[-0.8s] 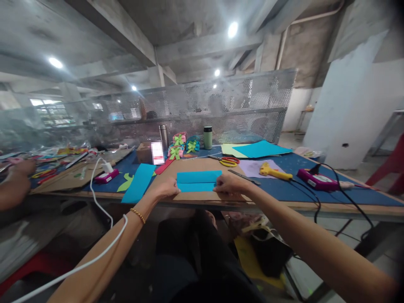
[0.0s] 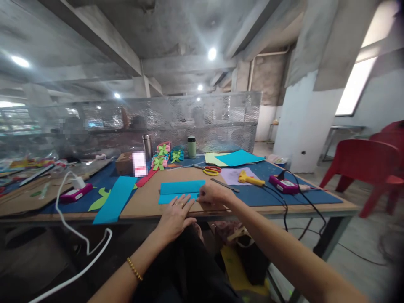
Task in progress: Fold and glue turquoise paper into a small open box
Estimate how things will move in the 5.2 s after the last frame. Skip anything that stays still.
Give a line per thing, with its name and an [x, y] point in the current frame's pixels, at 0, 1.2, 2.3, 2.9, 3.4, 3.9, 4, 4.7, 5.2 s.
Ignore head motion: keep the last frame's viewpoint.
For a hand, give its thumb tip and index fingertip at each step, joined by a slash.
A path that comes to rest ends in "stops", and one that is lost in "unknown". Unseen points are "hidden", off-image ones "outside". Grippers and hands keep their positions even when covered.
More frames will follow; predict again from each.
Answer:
folded turquoise paper sheet: [182, 191] [186, 194] [183, 202] [180, 190] stops
left hand: [195, 218]/[196, 200] [191, 200]/[190, 198] [192, 193]/[193, 189] [176, 200]/[177, 202] [181, 196]/[176, 197] [181, 197]/[175, 198] [180, 197]/[175, 198] [181, 197]/[175, 198] [185, 195]/[181, 198]
right hand: [197, 200]/[203, 200] [200, 197]/[198, 192] [192, 195]/[190, 198] [196, 197]/[201, 202] [184, 199]/[192, 199] [191, 200]/[195, 200] [195, 199]/[198, 199] [198, 185]/[202, 190] [190, 196]/[198, 198]

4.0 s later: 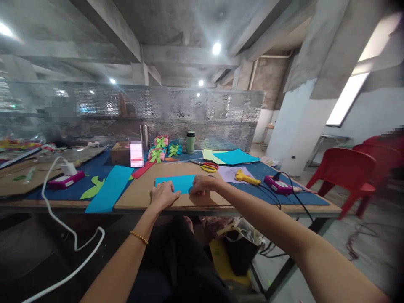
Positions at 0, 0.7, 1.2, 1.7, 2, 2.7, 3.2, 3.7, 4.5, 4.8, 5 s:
left hand: [178, 191]/[172, 192] [179, 191]/[172, 192] [183, 190]/[179, 193] [176, 193]/[172, 195] [167, 196]/[162, 196] [177, 194]/[174, 186] [167, 206]/[162, 199] [183, 184]/[183, 178] [167, 174]/[169, 177] [169, 174]/[171, 174] [167, 176]/[169, 179]
right hand: [193, 194]/[197, 194] [197, 180]/[200, 185] [189, 191]/[196, 193] [189, 190]/[196, 193] [190, 190]/[196, 193] [190, 190]/[195, 190] [190, 190]/[194, 190] [191, 190]/[194, 190] [189, 190]/[192, 195] [181, 180]/[181, 183] [178, 184]/[175, 183]

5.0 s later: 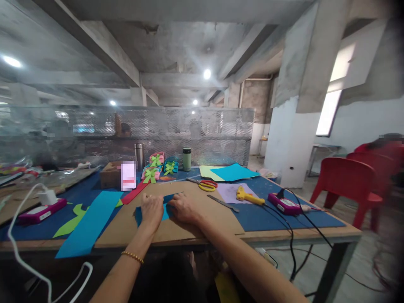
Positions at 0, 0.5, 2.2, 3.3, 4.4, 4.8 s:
folded turquoise paper sheet: [163, 209] [157, 209] [178, 214] [178, 200] [176, 205] [178, 205]
left hand: [160, 198]/[163, 201] [153, 197]/[151, 200] [148, 223]/[159, 212] [158, 201]/[153, 208] [156, 207]/[152, 201] [160, 203]/[155, 198]
right hand: [171, 207]/[169, 206] [173, 212]/[170, 209] [207, 221]/[199, 215] unknown

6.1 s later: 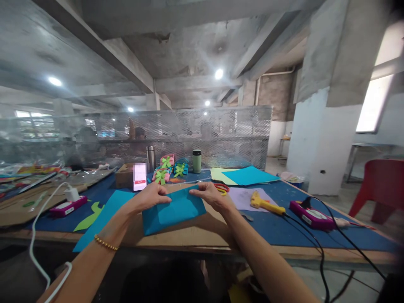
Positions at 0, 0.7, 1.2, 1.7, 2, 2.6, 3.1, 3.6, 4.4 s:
folded turquoise paper sheet: [174, 210] [172, 213] [171, 213] [182, 209] [186, 203] [183, 204] [184, 205] [185, 202] [188, 210]
left hand: [171, 200]/[159, 201] [170, 203]/[159, 205] [170, 203]/[160, 203] [183, 197]/[176, 199] [169, 189]/[167, 188] [170, 189]/[170, 192] [168, 188]/[166, 196] [169, 189]/[170, 188] [178, 195]/[175, 198]
right hand: [189, 193]/[197, 196] [190, 192]/[197, 199] [189, 191]/[191, 195] [185, 194]/[187, 198] [190, 190]/[191, 195] [189, 192]/[191, 196] [189, 192]/[190, 196] [189, 191]/[191, 195] [188, 195]/[189, 198]

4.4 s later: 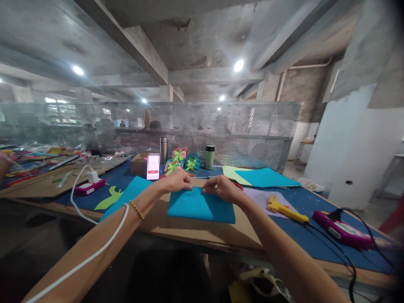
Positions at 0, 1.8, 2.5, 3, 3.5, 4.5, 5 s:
folded turquoise paper sheet: [201, 205] [192, 213] [199, 215] [197, 214] [198, 215] [197, 214] [195, 214]
left hand: [192, 190]/[188, 192] [196, 209]/[197, 210] [200, 219]/[199, 208] [199, 219]/[199, 208] [198, 217]/[199, 206] [202, 217]/[197, 205] [190, 218]/[184, 205]
right hand: [202, 191]/[202, 194] [202, 210]/[200, 212] [216, 247]/[212, 226] [205, 241]/[204, 216] [203, 253]/[200, 218] [205, 257]/[204, 217] [206, 255]/[203, 218]

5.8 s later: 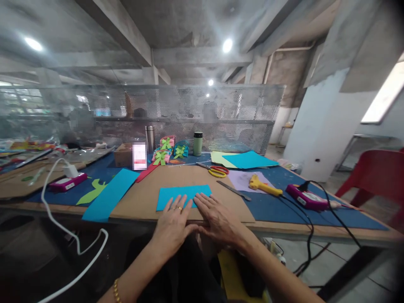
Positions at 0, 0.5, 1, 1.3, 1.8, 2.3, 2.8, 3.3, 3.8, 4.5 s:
left hand: [199, 225]/[193, 200] [189, 230]/[192, 202] [191, 227]/[191, 202] [188, 229]/[191, 202] [188, 229]/[190, 201] [163, 221]/[160, 201] [198, 224]/[193, 209] [190, 225]/[183, 204] [178, 228]/[171, 207] [202, 233]/[194, 204]
right hand: [195, 230]/[193, 200] [214, 229]/[208, 202] [193, 227]/[193, 206] [208, 227]/[206, 208] [192, 223]/[194, 201] [193, 226]/[192, 204] [196, 221]/[193, 204] [196, 223]/[193, 204] [194, 226]/[193, 204] [198, 224]/[194, 205]

